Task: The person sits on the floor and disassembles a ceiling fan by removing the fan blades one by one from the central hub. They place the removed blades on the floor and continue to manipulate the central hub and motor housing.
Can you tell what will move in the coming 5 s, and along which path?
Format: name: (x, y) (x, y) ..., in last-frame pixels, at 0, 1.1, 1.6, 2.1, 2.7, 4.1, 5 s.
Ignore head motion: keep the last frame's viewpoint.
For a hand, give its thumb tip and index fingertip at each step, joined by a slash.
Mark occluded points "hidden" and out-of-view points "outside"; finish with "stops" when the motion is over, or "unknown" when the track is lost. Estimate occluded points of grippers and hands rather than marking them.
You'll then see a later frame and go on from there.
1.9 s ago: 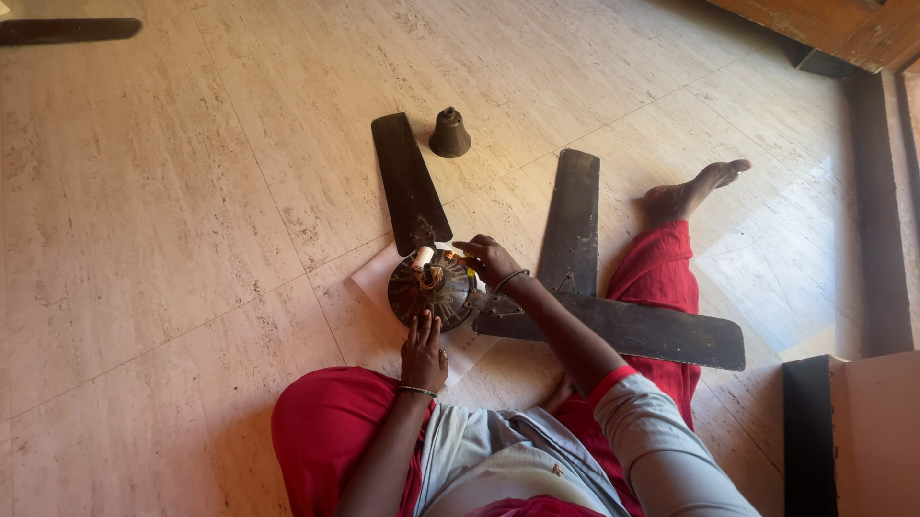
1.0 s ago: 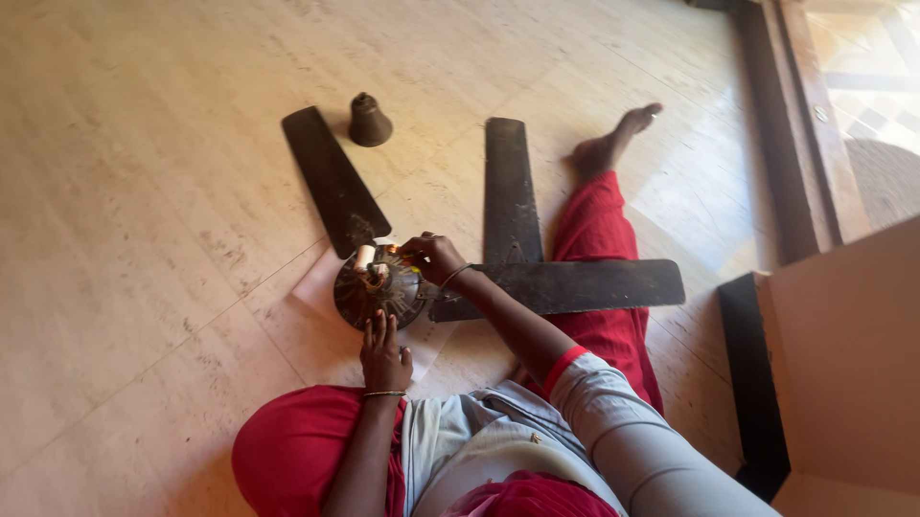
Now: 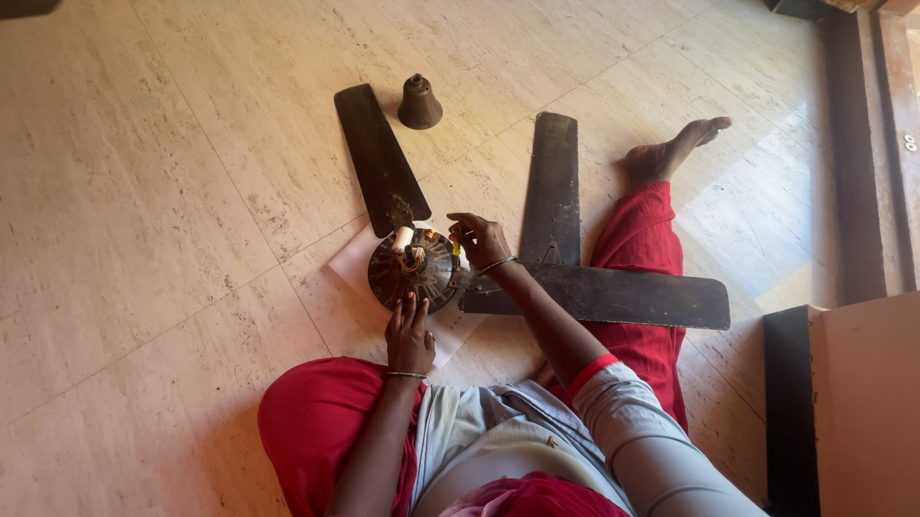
right hand: (452, 235)/(449, 219) (452, 240)/(450, 230) (457, 239)/(456, 231) (452, 243)/(450, 236) (449, 242)/(449, 235) (457, 245)/(457, 235) (453, 252)/(455, 241)

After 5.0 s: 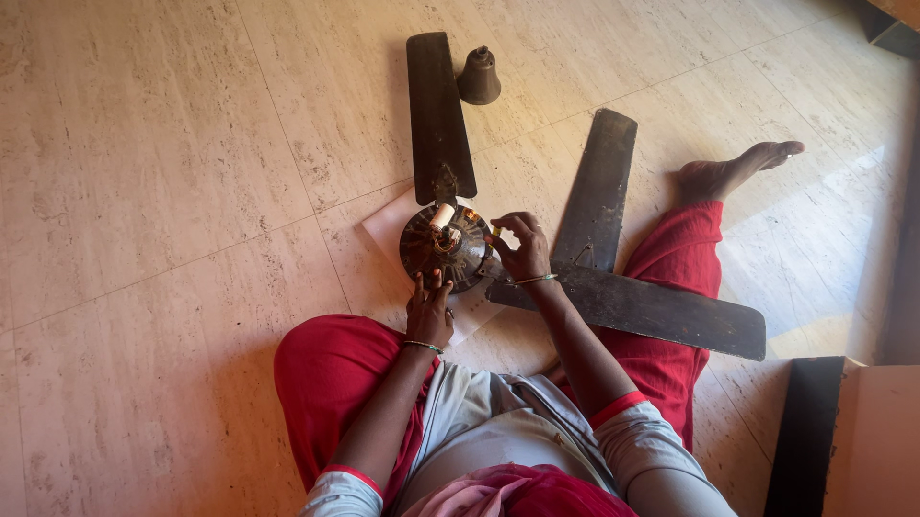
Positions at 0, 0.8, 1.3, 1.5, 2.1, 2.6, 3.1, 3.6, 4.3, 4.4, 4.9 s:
small yellow-handled screwdriver: (494, 236) (498, 248) (498, 247) (500, 244) (501, 241) (497, 240) (493, 241) (509, 221) (487, 260) stops
right hand: (492, 235)/(495, 224) (501, 239)/(502, 230) (502, 239)/(504, 232) (507, 237)/(505, 228) (507, 237)/(508, 222) (504, 238)/(493, 222) (497, 239)/(485, 223) (510, 222)/(508, 203) (485, 264)/(485, 257) (487, 263)/(486, 257) (491, 271)/(486, 255)

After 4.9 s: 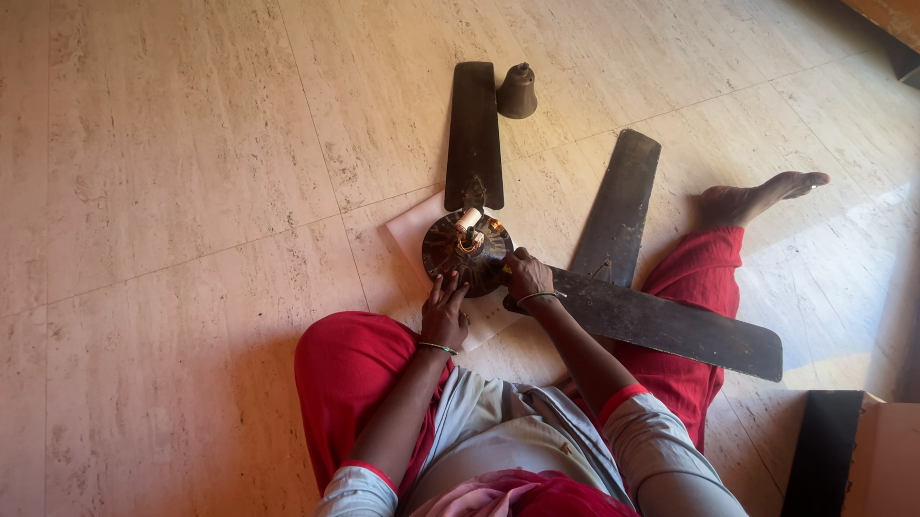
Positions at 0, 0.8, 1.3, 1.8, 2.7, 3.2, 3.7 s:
small yellow-handled screwdriver: (507, 267) (506, 261) (504, 258) (503, 259) (502, 259) (502, 258) (474, 307)
right hand: (509, 275)/(505, 259) (509, 268)/(506, 254) (508, 266)/(512, 255) (512, 268)/(512, 257) (511, 262)/(510, 255) (509, 260)/(507, 255) (476, 308)/(473, 301)

